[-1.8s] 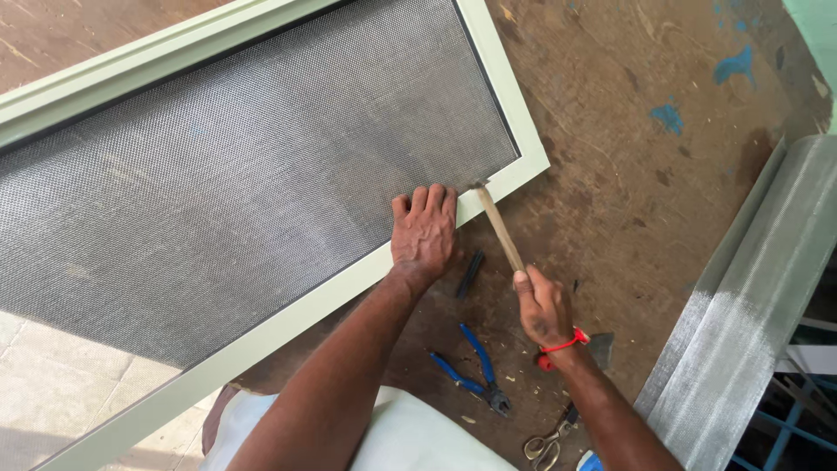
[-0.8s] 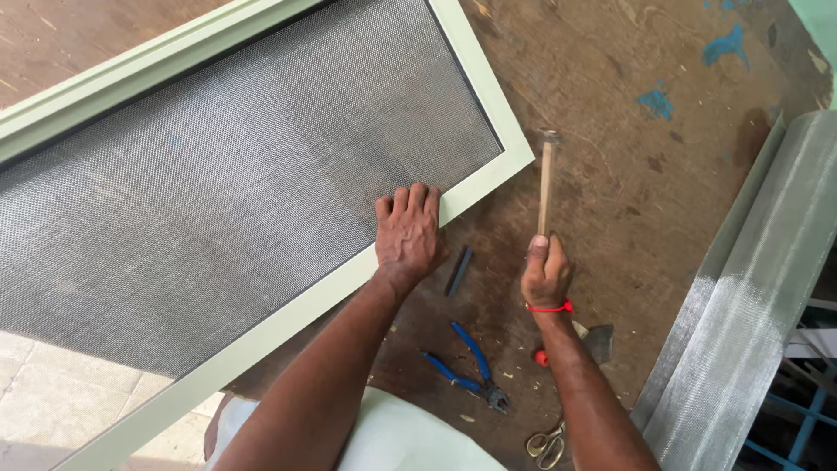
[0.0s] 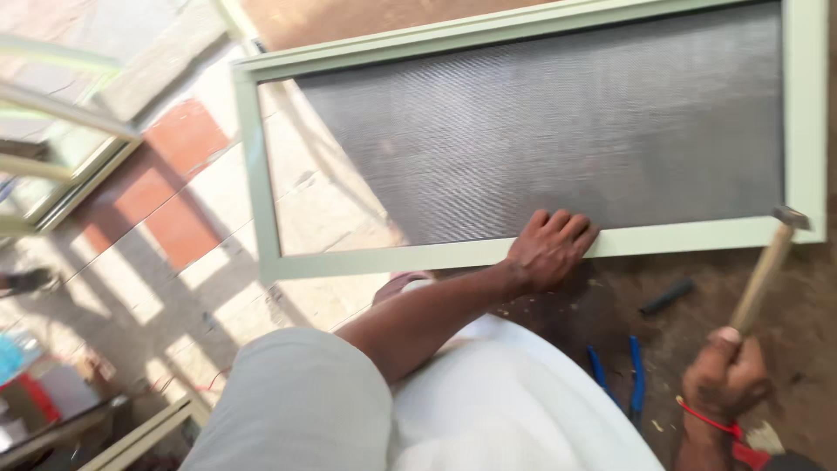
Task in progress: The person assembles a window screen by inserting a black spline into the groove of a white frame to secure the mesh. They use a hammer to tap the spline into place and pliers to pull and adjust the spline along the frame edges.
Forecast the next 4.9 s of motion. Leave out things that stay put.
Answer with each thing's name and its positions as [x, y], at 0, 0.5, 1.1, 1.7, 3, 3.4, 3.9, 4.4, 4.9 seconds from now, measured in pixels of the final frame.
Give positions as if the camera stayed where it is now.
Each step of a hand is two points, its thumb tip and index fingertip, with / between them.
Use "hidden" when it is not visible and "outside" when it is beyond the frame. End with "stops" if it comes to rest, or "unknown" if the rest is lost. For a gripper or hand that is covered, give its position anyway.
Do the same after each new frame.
white-framed mesh window screen: [536, 137] [508, 169] [601, 134] [670, 137] [719, 142] [666, 169] stops
wooden-handled hammer: [760, 281] [655, 282] [620, 302] [668, 408] outside stops
long black spline strip: hidden hidden hidden hidden hidden hidden outside [609, 436] [605, 429]
left hand: [564, 255]/[581, 228] [374, 288]/[374, 258] [460, 288]/[473, 257] [472, 267]/[490, 226] [497, 327]/[518, 325] outside [663, 458]/[665, 449] [432, 215]/[435, 223] [464, 266]/[462, 268]
right hand: [724, 330]/[703, 349] [639, 327]/[629, 338] [607, 347]/[596, 347] [625, 419]/[643, 426] outside outside outside [629, 436]/[635, 436] [615, 424]/[621, 425]

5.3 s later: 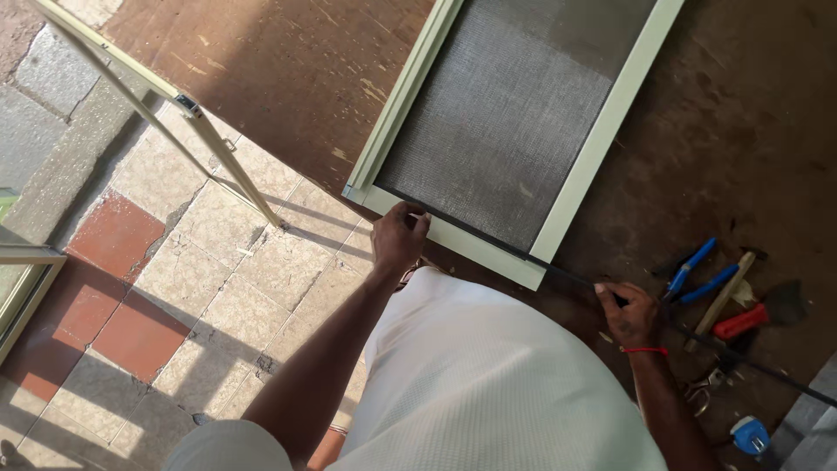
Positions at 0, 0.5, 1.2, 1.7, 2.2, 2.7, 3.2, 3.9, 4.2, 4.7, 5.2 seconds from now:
long black spline strip: [608, 292] [602, 292] [603, 288] [606, 289] [636, 310] [687, 324] [697, 325] [599, 152] [505, 118] [478, 136] [473, 66]
left hand: [430, 214]/[422, 211] [447, 242]/[447, 216] [446, 241]/[448, 211] [449, 240]/[450, 209] [452, 236]/[450, 207] [530, 254]/[528, 242] [532, 247]/[530, 240] [423, 212]/[423, 212] [369, 203]/[369, 202] [389, 211]/[388, 208] [353, 151]/[355, 147]
right hand: [597, 286]/[603, 285] [587, 283]/[590, 291] [584, 283]/[592, 279] [586, 283]/[594, 278] [572, 282]/[576, 273] [578, 279]/[584, 272] [584, 284]/[590, 277] [532, 210]/[532, 200] [408, 65]/[406, 55] outside [359, 20]/outside

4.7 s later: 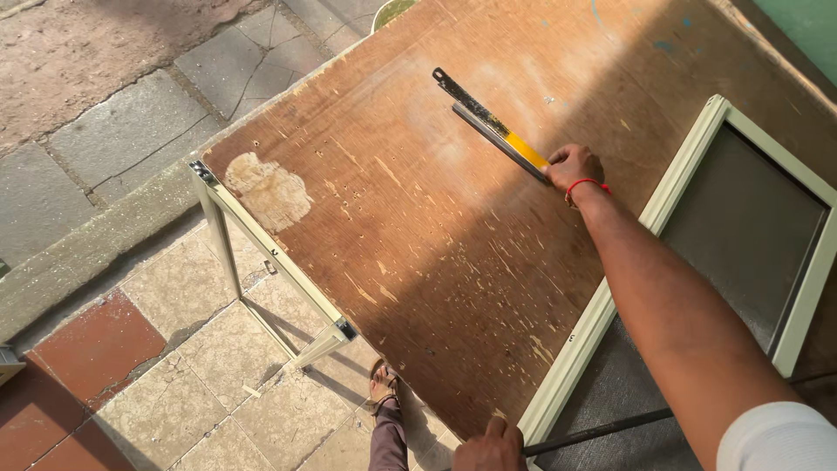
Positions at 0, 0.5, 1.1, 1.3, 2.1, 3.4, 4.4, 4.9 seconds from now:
long black spline strip: [641, 420] [710, 405] outside outside outside outside outside outside
yellow and black hacksaw blade: [497, 127] [739, 264] outside outside outside [801, 416] outside outside
left hand: [513, 451]/[506, 442] [541, 417]/[538, 409] [631, 458]/[631, 441] [630, 457]/[625, 442] [629, 459]/[628, 442] outside [536, 427]/[532, 415] outside
right hand: [540, 173]/[548, 169] [664, 366]/[662, 308] outside outside outside outside outside outside

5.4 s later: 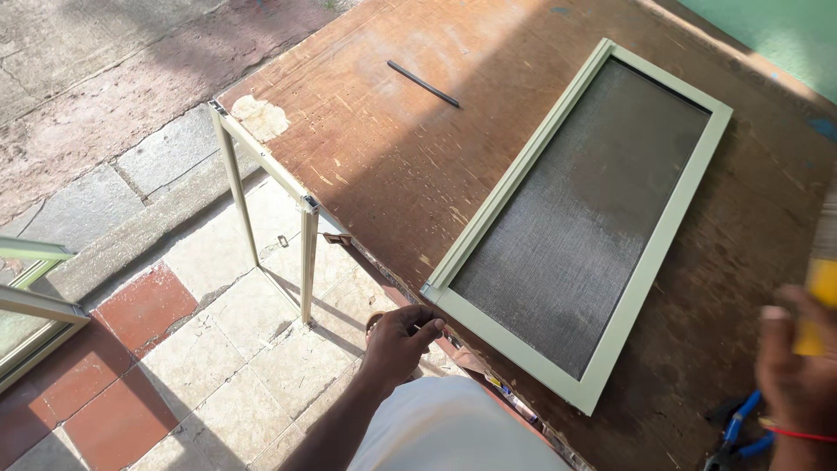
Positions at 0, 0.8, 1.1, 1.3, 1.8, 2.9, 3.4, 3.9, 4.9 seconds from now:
white-framed mesh window screen: [591, 209] [591, 209] [591, 209] [591, 209] [562, 215] [574, 198] stops
medium black spline piece: [413, 328] [415, 247] [492, 257] [518, 296] [494, 304] [631, 342] stops
yellow and black hacksaw blade: [824, 255] [360, 130] stops
short black spline piece: [424, 84] [424, 84] [424, 84] [424, 84] [424, 84] [424, 84] [424, 84] [434, 108] [419, 193]
left hand: [441, 325]/[439, 325] [372, 199]/[373, 192] [424, 200]/[431, 211] [440, 259]/[439, 242] [430, 304]/[445, 273] [430, 292]/[440, 252] [431, 146]/[435, 123] [451, 111]/[453, 114] [388, 165]/[388, 152]
right hand: [775, 312]/[786, 288] [452, 282]/[431, 283] [522, 302]/[524, 292] [541, 322]/[543, 310] [517, 320]/[513, 310] [690, 413]/[715, 418] [663, 419]/[687, 427] unknown

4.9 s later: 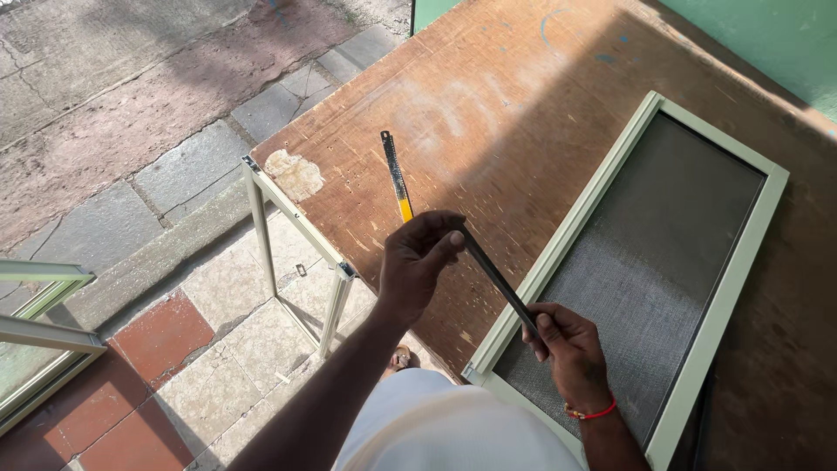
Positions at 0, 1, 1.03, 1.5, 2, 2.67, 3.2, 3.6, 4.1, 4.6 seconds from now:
white-framed mesh window screen: [647, 281] [647, 281] [647, 281] [647, 281] [647, 281] [632, 264] [635, 287] [641, 301] [652, 316] [641, 321]
blue-handled pliers: outside outside outside outside outside outside outside outside outside [796, 400]
short black spline piece: [494, 275] [487, 255] [471, 234] [459, 217] [449, 301] [480, 167] stops
small black spline fragment: hidden [522, 272] [522, 272] [530, 277] [497, 219] [462, 160] [462, 160] [462, 160] [462, 160] hidden
left hand: [461, 241]/[458, 223] [453, 251]/[432, 262] [455, 248]/[434, 260] [442, 232]/[457, 248] [456, 303]/[455, 306] [482, 329]/[488, 313] [512, 326]/[510, 276] [513, 327]/[505, 275] [512, 341]/[518, 298] [512, 349]/[518, 304]
right hand: [540, 320]/[524, 314] [512, 267]/[521, 271] [511, 264]/[522, 272] [546, 260]/[515, 269] [488, 332]/[491, 314] [650, 391]/[677, 383] outside outside outside [780, 408]/[814, 390]

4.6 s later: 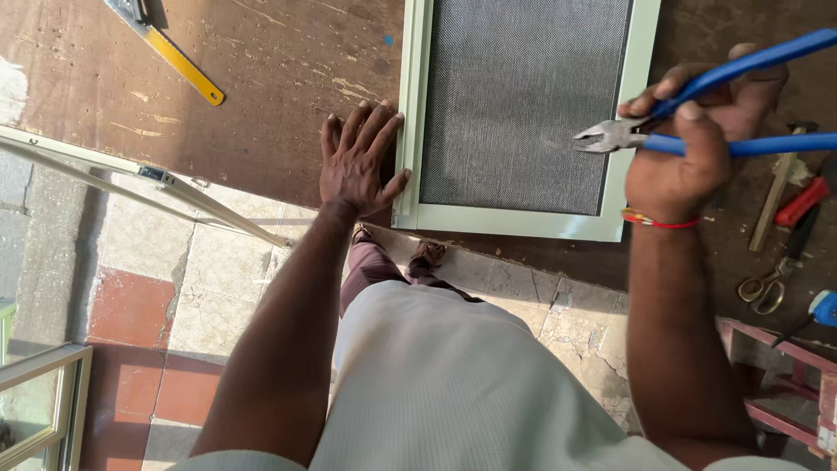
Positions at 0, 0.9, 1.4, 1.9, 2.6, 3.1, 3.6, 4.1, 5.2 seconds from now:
blue-handled pliers: [700, 115] [448, 138] [438, 140] [459, 141] [488, 147] [511, 146] [528, 143] [527, 145] [572, 145]
left hand: [409, 172]/[395, 114] [412, 179]/[396, 121] [413, 180]/[397, 122] [414, 180]/[399, 124] [413, 183]/[403, 126] [410, 179]/[401, 125] [409, 176]/[400, 122] [410, 175]/[401, 124] [409, 171]/[414, 131]
right hand: [689, 111]/[732, 63] [435, 136]/[444, 89] [429, 122]/[431, 87] [447, 121]/[452, 86] [479, 137]/[482, 93] [501, 138]/[506, 93] [528, 98]/[525, 88] [535, 101]/[527, 95] [582, 100]/[567, 99]

